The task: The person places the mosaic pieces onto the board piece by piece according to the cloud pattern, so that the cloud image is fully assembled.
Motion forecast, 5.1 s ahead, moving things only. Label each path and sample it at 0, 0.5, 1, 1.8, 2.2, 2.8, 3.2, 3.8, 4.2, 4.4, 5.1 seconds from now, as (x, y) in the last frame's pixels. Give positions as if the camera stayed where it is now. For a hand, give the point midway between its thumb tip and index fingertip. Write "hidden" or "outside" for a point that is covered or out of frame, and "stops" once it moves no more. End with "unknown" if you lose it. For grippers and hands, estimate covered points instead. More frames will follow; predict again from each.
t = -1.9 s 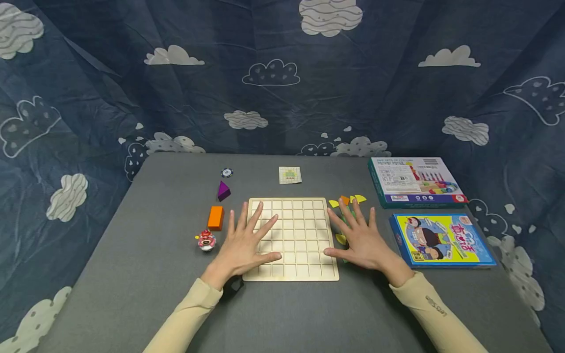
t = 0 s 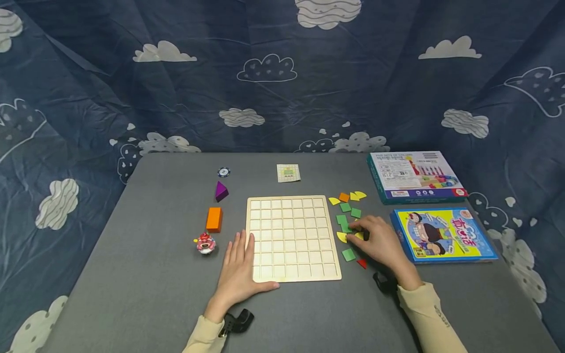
yellow quarter-circle tile: (342, 237) (342, 236) (342, 236) (340, 231) (323, 225) (286, 212) (279, 212) stops
right hand: (355, 231) (350, 237) (349, 237) (344, 231) (326, 224) (294, 212) (288, 209) stops

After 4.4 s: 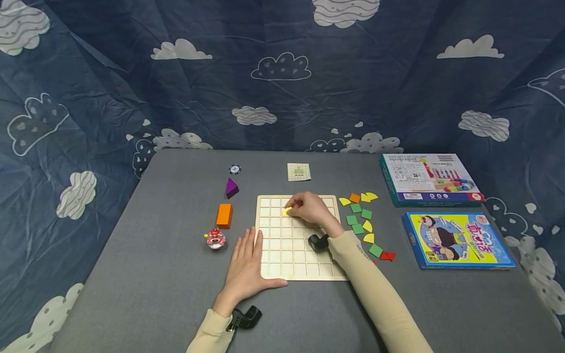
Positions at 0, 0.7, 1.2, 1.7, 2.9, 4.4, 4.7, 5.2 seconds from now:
orange square tile: (355, 198) (355, 198) (355, 198) hidden (354, 198) (355, 195) (345, 196) (316, 204)
right hand: (295, 210) (295, 211) (311, 208) (342, 202) (362, 197) (363, 195) (352, 197) (325, 205)

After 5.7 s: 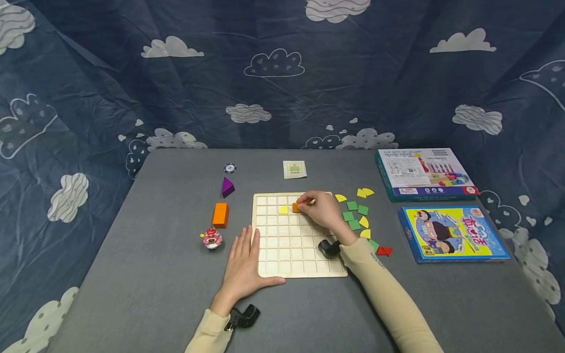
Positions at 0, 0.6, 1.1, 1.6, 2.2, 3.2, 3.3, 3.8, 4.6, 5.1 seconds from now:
right hand: (306, 204) (302, 206) (303, 206) (302, 207) (303, 207) (333, 197) (338, 195) (347, 195) stops

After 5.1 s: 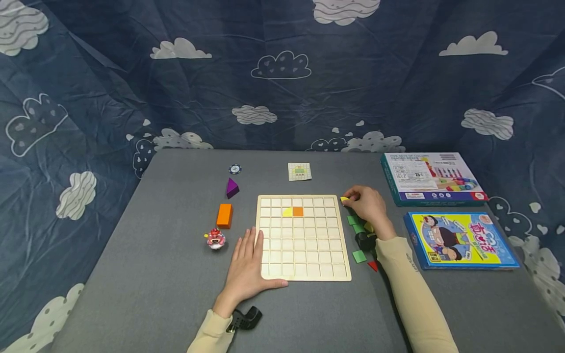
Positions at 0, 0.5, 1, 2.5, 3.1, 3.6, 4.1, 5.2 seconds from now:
yellow quarter-circle tile: (345, 199) (341, 198) (322, 205) (308, 211) stops
right hand: (352, 199) (347, 198) (330, 207) (315, 208) (317, 210) (319, 212) (320, 212) (374, 223)

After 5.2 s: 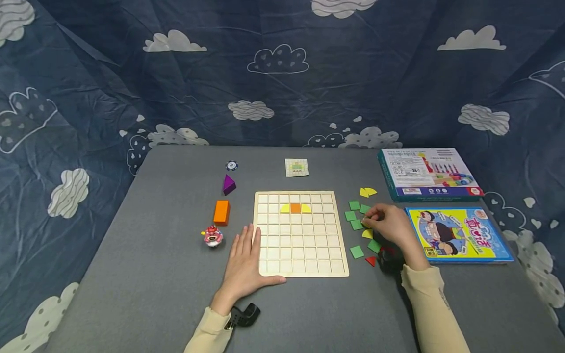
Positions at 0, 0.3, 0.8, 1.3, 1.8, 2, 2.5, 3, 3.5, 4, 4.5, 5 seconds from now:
yellow quarter-circle tile: (367, 234) (367, 234) (368, 233) (368, 234) (349, 226) (331, 224) (296, 216) (275, 217) stops
right hand: (372, 219) (373, 230) (374, 234) (373, 234) (355, 227) (336, 224) (302, 217) (285, 215) (282, 215) (283, 216) (284, 217) (291, 212)

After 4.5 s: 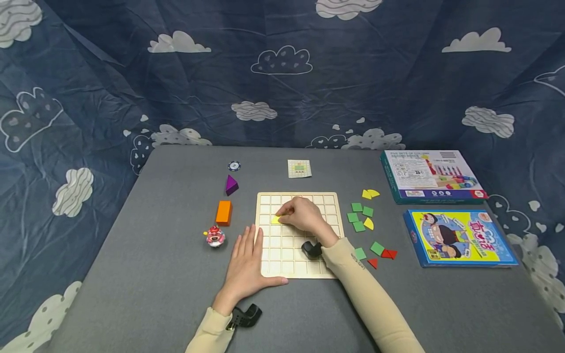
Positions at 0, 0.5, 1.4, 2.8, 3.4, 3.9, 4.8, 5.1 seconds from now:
green square tile: (353, 217) (353, 217) (353, 217) (351, 216) (352, 217) (350, 213) (311, 214) (299, 215)
right hand: (287, 218) (294, 213) (352, 206) (357, 216) (359, 217) (356, 214) (319, 213) (308, 211)

